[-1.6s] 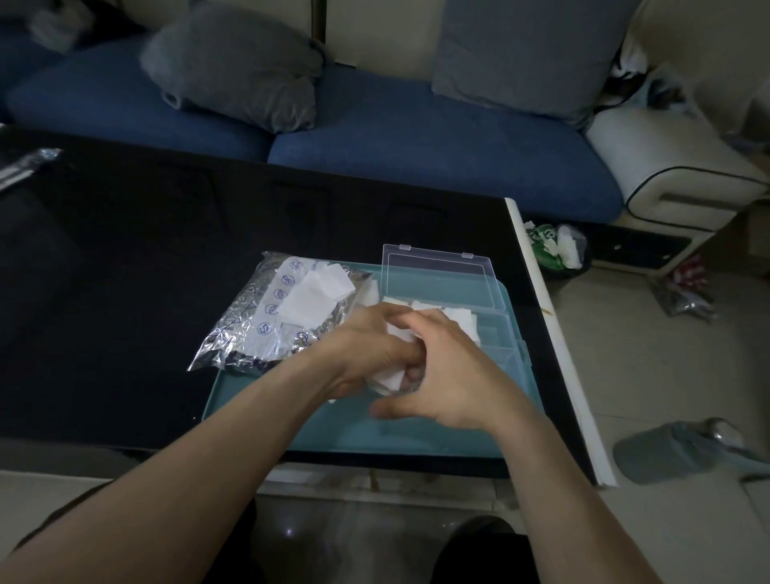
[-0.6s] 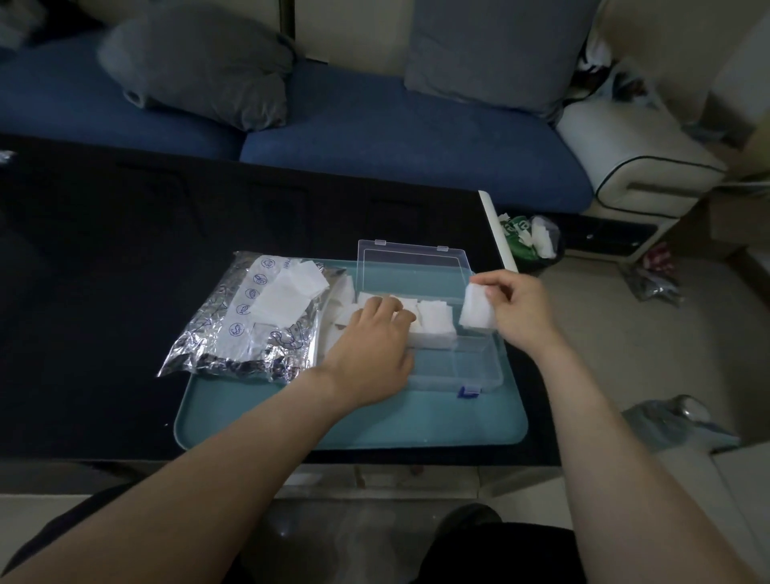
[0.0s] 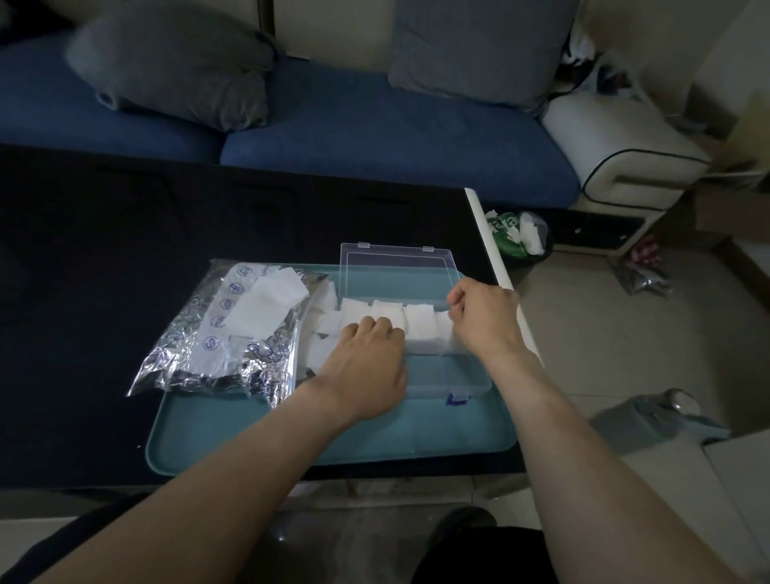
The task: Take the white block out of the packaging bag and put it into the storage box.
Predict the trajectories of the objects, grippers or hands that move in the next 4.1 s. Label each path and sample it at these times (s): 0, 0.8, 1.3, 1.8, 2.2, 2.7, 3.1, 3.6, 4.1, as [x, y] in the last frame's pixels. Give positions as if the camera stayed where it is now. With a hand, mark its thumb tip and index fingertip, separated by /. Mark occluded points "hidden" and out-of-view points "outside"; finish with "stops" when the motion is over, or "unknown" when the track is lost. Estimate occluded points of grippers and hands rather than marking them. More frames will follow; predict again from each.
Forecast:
stack of white pads: [267, 303] [282, 283] [276, 309] [282, 296] [299, 312] [334, 306] [343, 305] [359, 317] [339, 355]
left hand: [403, 358]/[397, 341] [285, 277]/[279, 262] [277, 332]/[246, 323] [271, 305]/[269, 303] [299, 288]/[332, 296] [318, 279]/[344, 292] [346, 284]/[379, 304] [366, 338]/[374, 350] [361, 348]/[375, 360]
right hand: [461, 313]/[450, 302] [444, 275]/[435, 269] [270, 296]/[284, 262] [277, 280]/[280, 277] [319, 281]/[317, 300] [350, 294]/[361, 297] [337, 292]/[364, 278] [369, 317]/[379, 302] [364, 327]/[354, 322]

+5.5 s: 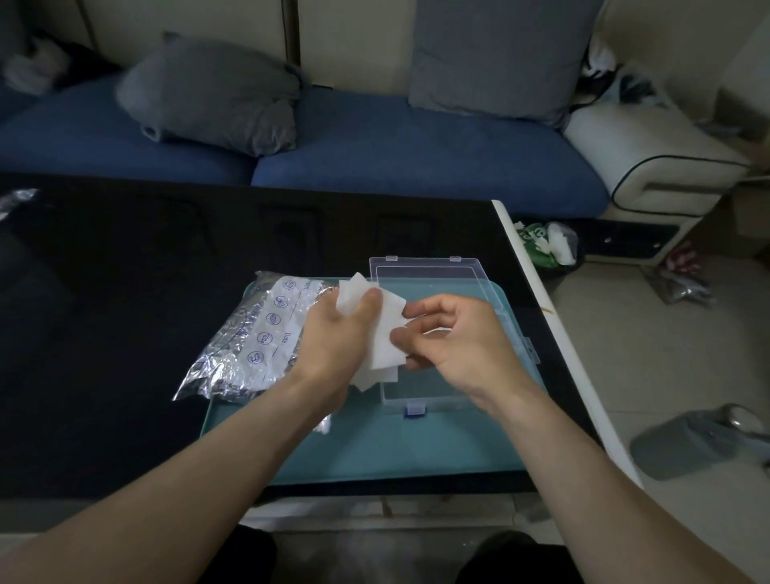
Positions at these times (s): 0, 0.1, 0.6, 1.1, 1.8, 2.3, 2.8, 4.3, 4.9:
stack of white pads: [377, 323] [385, 320] [381, 315] [381, 322] [399, 321] [405, 318] [387, 339] [388, 360] [387, 359]
left hand: [376, 289]/[377, 301] [381, 297]/[382, 305] [379, 303]/[382, 306] [381, 301]/[381, 313] [388, 306]/[385, 322] [379, 300]/[390, 312] [369, 284]/[420, 324] [417, 328]/[448, 338] [386, 298]/[433, 327]
right hand: [391, 336]/[402, 317] [405, 333]/[411, 320] [410, 320]/[417, 319] [416, 329]/[420, 331] [426, 318]/[432, 295] [428, 308]/[427, 313] [404, 314]/[404, 314] [405, 331]/[395, 329] [399, 340]/[389, 329]

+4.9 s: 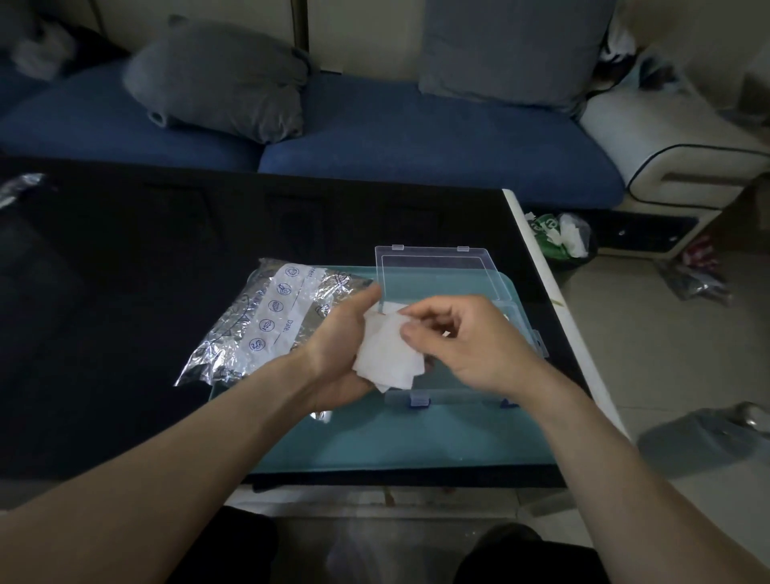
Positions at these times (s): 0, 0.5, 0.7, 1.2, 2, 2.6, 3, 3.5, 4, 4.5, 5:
stack of white pads: [389, 349] [377, 360] [380, 356] [395, 322] [393, 359] [395, 353] [393, 352] [391, 349] [418, 338] [499, 316] [494, 314]
left hand: [389, 287]/[437, 317] [375, 296]/[414, 330] [376, 306]/[419, 328] [389, 296]/[426, 290] [435, 340]/[446, 327] [439, 354]/[441, 337] [436, 353]/[445, 334] [434, 355]/[427, 343] [441, 377]/[441, 372] [425, 345]/[432, 326] [432, 368]/[434, 331]
right hand: [401, 331]/[392, 319] [368, 358]/[383, 327] [386, 348]/[392, 334] [393, 316]/[408, 307] [373, 395]/[379, 292] [372, 403]/[372, 310] [370, 397]/[373, 323] [373, 402]/[377, 332] [413, 338]/[406, 321] [499, 303]/[506, 291] [501, 295]/[505, 302]

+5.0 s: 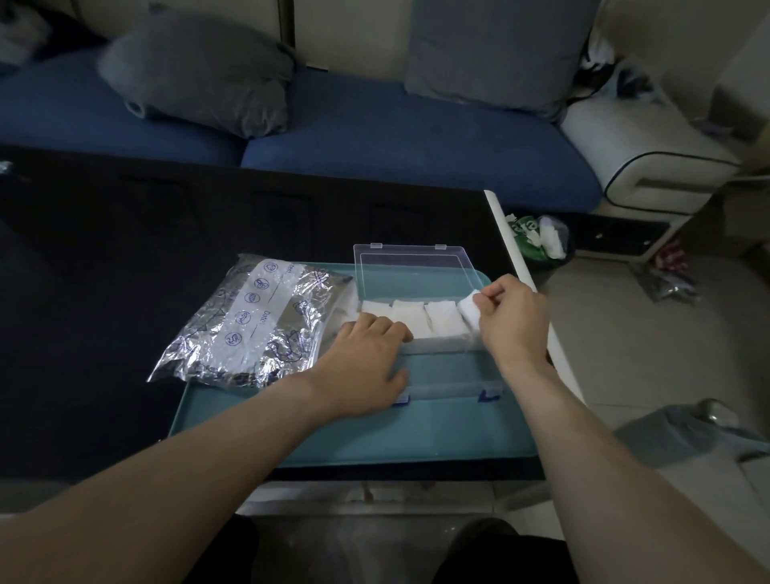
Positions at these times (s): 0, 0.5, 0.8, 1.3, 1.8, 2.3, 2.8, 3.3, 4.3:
left hand: [409, 365]/[412, 328] [409, 365]/[413, 328] [409, 365]/[413, 329] [410, 367]/[413, 329] [409, 367]/[413, 330] [409, 368]/[414, 331] [411, 367]/[414, 329] [411, 367]/[415, 331] [321, 320]/[296, 286]
right hand: [478, 294]/[482, 300] [492, 298]/[488, 298] [498, 300]/[487, 298] [492, 299]/[490, 298] [484, 308]/[482, 315] [487, 308]/[481, 315] [490, 316]/[486, 311] [494, 332]/[476, 331] [417, 302]/[405, 277]

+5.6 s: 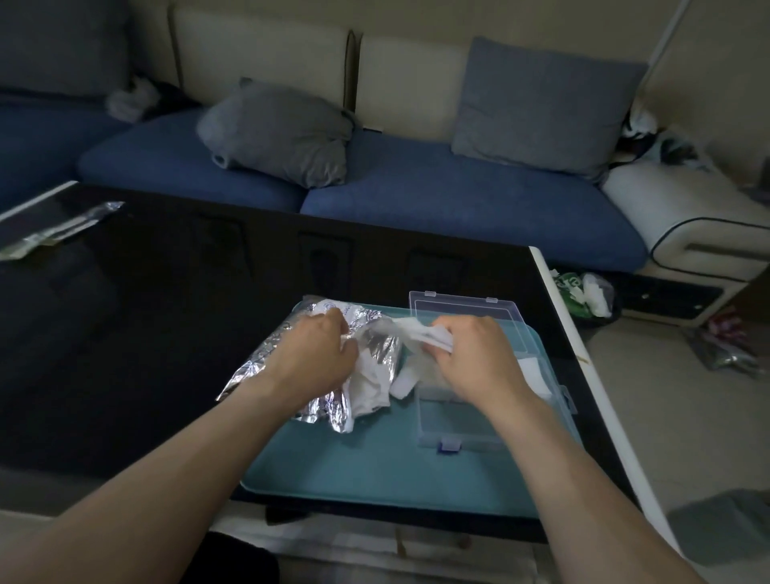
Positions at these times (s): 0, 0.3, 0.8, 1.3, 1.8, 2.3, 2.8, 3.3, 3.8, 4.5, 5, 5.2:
bunch of white pads: [419, 336] [437, 324] [409, 338] [418, 341] [413, 342] [405, 340] [425, 338] [436, 353] [438, 348] [447, 361] stops
left hand: [350, 334]/[343, 327] [406, 320]/[397, 306] [393, 330]/[408, 340] [407, 332]/[417, 345] [427, 343]/[422, 353] [394, 323]/[413, 337] [393, 331]/[409, 349] [428, 385]/[444, 381] [429, 381]/[445, 373] [423, 368]/[417, 379] [420, 345]/[422, 371] [420, 350]/[416, 359]
right hand: [426, 341]/[431, 352] [424, 337]/[424, 332] [435, 334]/[427, 358] [444, 348]/[445, 321] [426, 339]/[434, 323] [402, 362]/[421, 346] [440, 336]/[451, 323] [441, 323]/[442, 327] [421, 338]/[436, 334] [448, 354]/[444, 335] [437, 346]/[447, 336] [438, 350]/[449, 335]

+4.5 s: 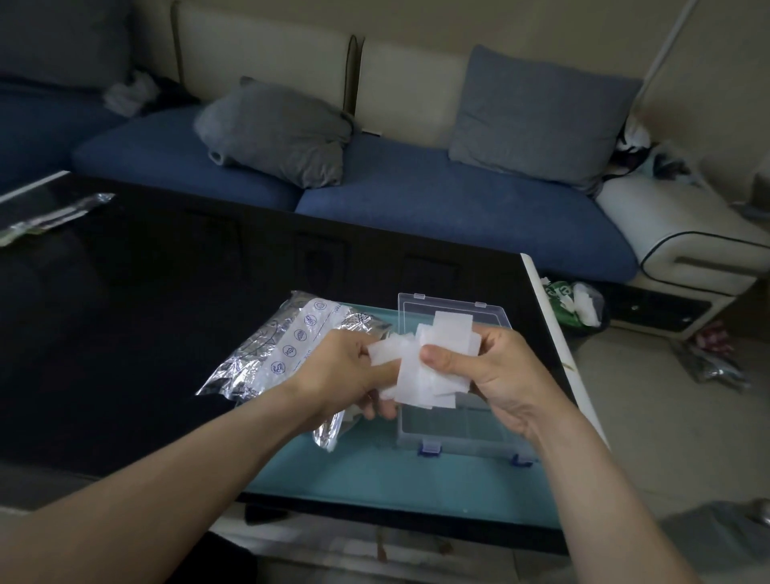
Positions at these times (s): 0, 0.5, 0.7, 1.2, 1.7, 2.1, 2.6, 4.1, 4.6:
bunch of white pads: [428, 362] [433, 357] [431, 359] [440, 352] [436, 375] [434, 377] [439, 366] [427, 366] [429, 363]
left hand: [404, 368]/[397, 379] [401, 346]/[403, 372] [401, 350]/[398, 360] [385, 331]/[382, 352] [407, 364]/[398, 400] [407, 376]/[408, 395] [393, 364]/[392, 382] [415, 353]/[413, 363] [407, 359]/[413, 375]
right hand: [429, 355]/[426, 336] [419, 348]/[430, 337] [419, 351]/[432, 336] [427, 353]/[449, 335] [415, 380]/[438, 360] [416, 387]/[435, 369] [429, 352]/[439, 339] [410, 351]/[433, 347] [413, 343]/[435, 337]

